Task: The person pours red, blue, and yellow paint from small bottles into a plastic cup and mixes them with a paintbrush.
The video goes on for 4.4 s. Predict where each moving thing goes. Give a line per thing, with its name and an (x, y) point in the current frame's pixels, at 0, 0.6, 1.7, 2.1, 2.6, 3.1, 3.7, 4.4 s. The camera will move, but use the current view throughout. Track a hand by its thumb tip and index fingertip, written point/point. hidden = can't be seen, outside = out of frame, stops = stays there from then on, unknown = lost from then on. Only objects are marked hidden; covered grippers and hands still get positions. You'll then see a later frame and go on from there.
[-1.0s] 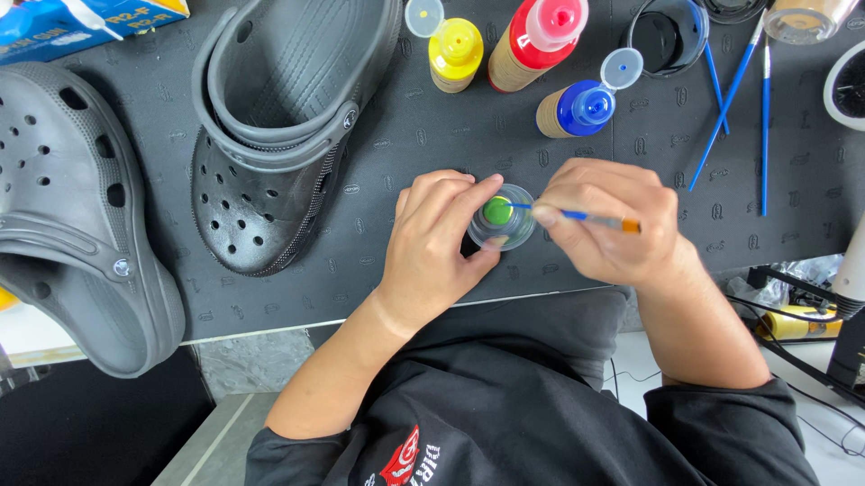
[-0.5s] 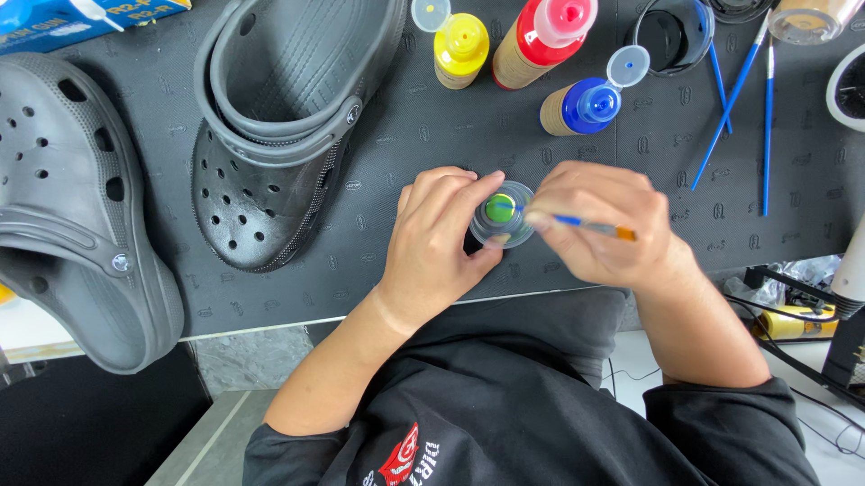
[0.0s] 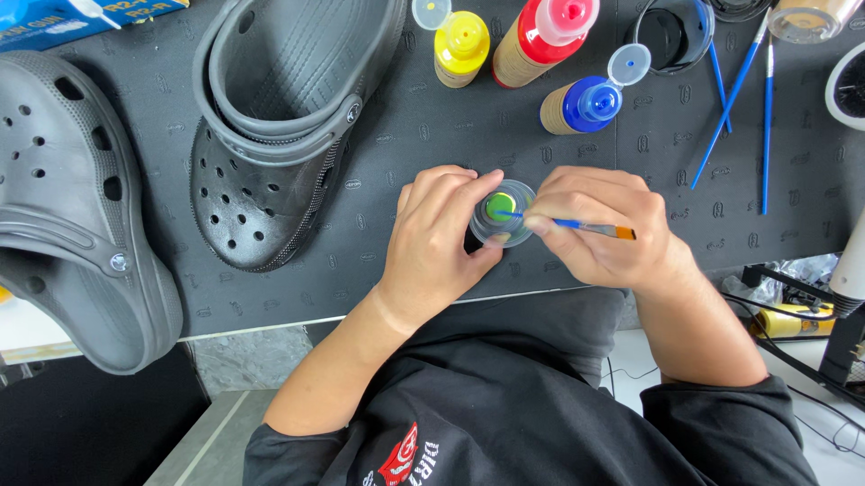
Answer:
blue paintbrush with orange bristles: (569, 224) (586, 208) (572, 217) (578, 208) (579, 209) (570, 220) (590, 212) (587, 207)

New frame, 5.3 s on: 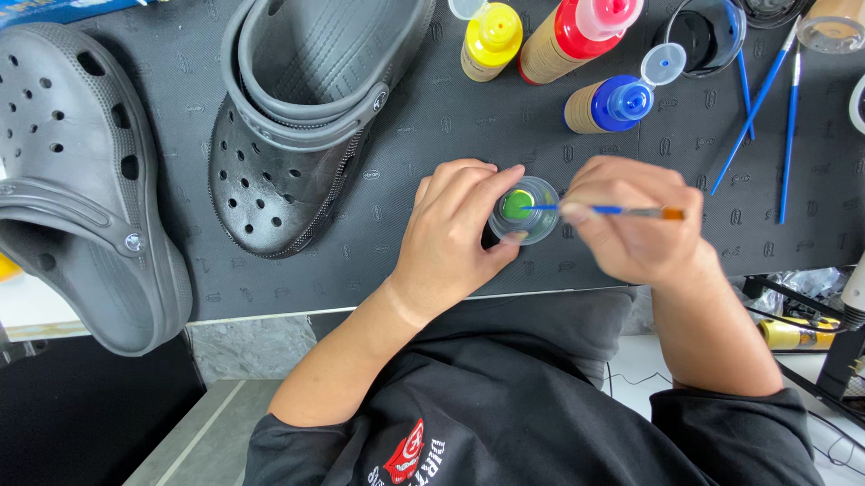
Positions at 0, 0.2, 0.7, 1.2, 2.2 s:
blue paintbrush with orange bristles: (605, 209) (597, 217) (616, 234) (622, 248) (618, 235)
left hand: (514, 240)/(519, 172) (514, 240)/(520, 171) (513, 238)/(528, 177) (519, 247)/(525, 191) (520, 247)/(523, 191)
right hand: (556, 203)/(570, 202) (556, 206)/(568, 204) (565, 215)/(577, 214) (576, 224)/(588, 219) (563, 225)/(576, 221)

